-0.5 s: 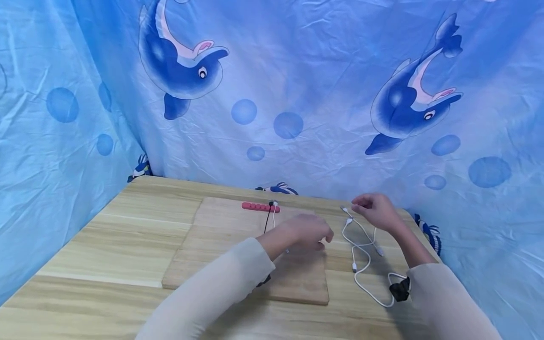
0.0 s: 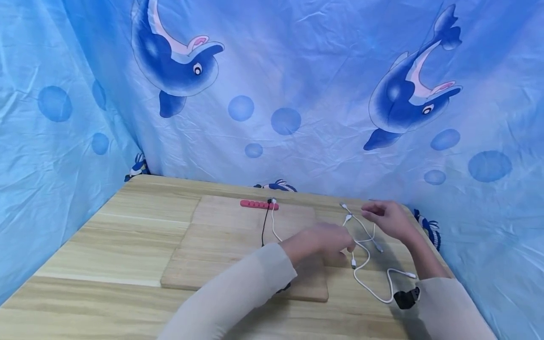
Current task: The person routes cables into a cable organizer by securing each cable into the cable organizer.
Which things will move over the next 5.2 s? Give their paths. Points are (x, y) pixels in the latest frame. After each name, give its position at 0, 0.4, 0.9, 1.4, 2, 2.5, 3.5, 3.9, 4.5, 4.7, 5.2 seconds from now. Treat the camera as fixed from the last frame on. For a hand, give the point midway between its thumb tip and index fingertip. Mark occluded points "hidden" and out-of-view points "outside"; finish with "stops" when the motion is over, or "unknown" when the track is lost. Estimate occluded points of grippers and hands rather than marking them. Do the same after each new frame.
long white cable: (354, 273) (354, 273) (357, 282) (339, 274) (342, 284) (329, 284) (330, 281) (329, 278) (327, 260) (323, 255) (290, 237)
left hand: (342, 260) (358, 277) (349, 289) (331, 273) (363, 287) (348, 293) (348, 272) (350, 264) (357, 252) (354, 246) (312, 217)
right hand: (360, 212) (366, 217) (366, 221) (359, 219) (351, 215) (351, 219) (347, 221) (349, 220) (355, 205) (352, 200) (335, 192)

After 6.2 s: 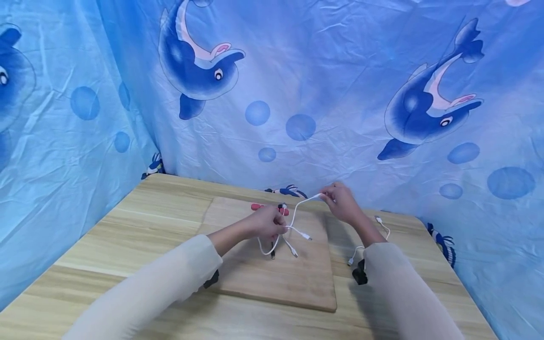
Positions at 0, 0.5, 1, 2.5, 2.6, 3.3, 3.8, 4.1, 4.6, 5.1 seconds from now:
long white cable: (262, 246) (247, 248) (241, 250) (242, 248) stops
left hand: (280, 234) (267, 239) (262, 240) (263, 247) stops
right hand: (315, 197) (294, 195) (283, 195) (273, 199) stops

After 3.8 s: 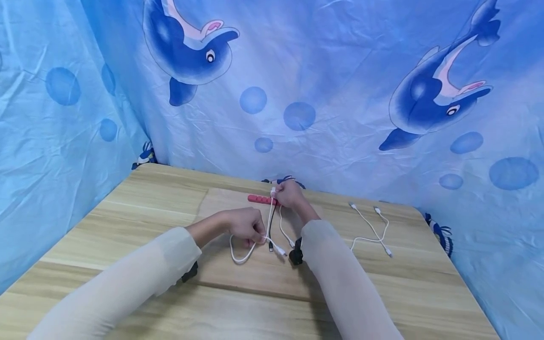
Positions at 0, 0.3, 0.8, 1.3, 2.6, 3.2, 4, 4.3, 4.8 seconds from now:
long white cable: (232, 245) (232, 242) (234, 240) (235, 241) (228, 238) (232, 237) (228, 234) (225, 235) (223, 234)

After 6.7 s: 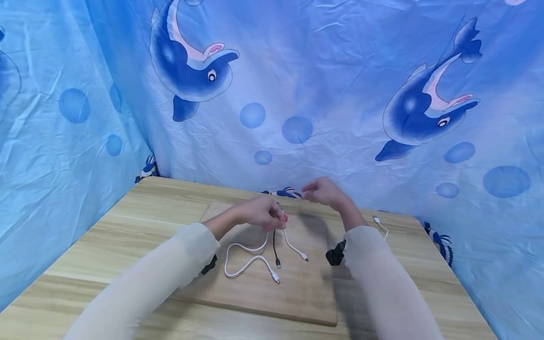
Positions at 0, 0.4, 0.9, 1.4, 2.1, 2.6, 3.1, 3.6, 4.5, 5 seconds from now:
short white cable: (386, 234) (386, 234) (386, 234) (386, 234) (386, 234) (386, 234) (371, 249) (372, 250) (367, 238) (360, 235)
left hand: (278, 229) (296, 227) (315, 233) (333, 241) (348, 256) (352, 268) (349, 273) (346, 272) (347, 266) (340, 260)
right hand: (298, 194) (321, 195) (348, 203) (368, 214) (383, 222) (386, 222) (386, 221) (380, 227) (381, 213) (377, 205)

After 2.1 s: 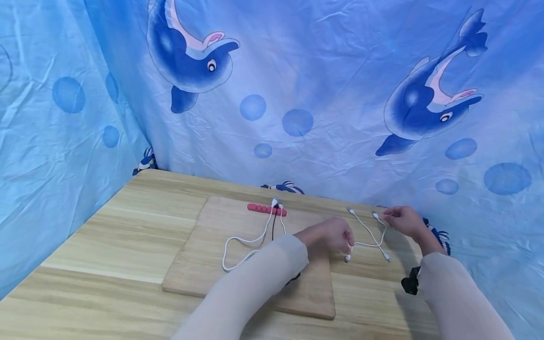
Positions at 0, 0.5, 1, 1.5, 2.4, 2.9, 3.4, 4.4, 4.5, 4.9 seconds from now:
short white cable: (377, 246) (377, 246) (375, 243) (374, 244) (368, 232) (362, 228) (352, 226) (304, 235) (300, 233) (280, 236)
left hand: (347, 251) (351, 263) (348, 267) (345, 267) (346, 260) (339, 255) (326, 260) (278, 279) (272, 279) (258, 284)
right hand: (382, 217) (386, 218) (385, 216) (379, 223) (381, 209) (376, 200) (368, 192) (321, 195) (317, 193) (298, 189)

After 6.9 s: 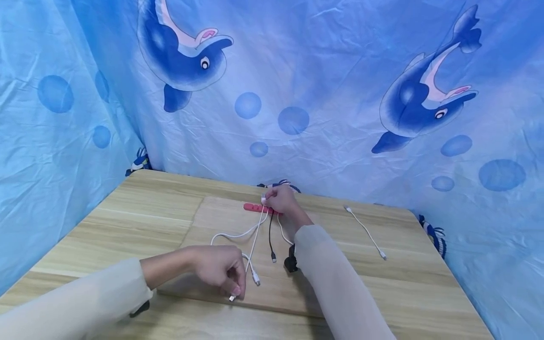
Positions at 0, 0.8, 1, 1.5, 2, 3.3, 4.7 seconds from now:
left hand: (233, 300) (234, 300) (237, 299) (246, 283) (269, 253) (348, 250) (380, 265)
right hand: (259, 202) (259, 202) (259, 202) (264, 195) (279, 187) (358, 197) (382, 222)

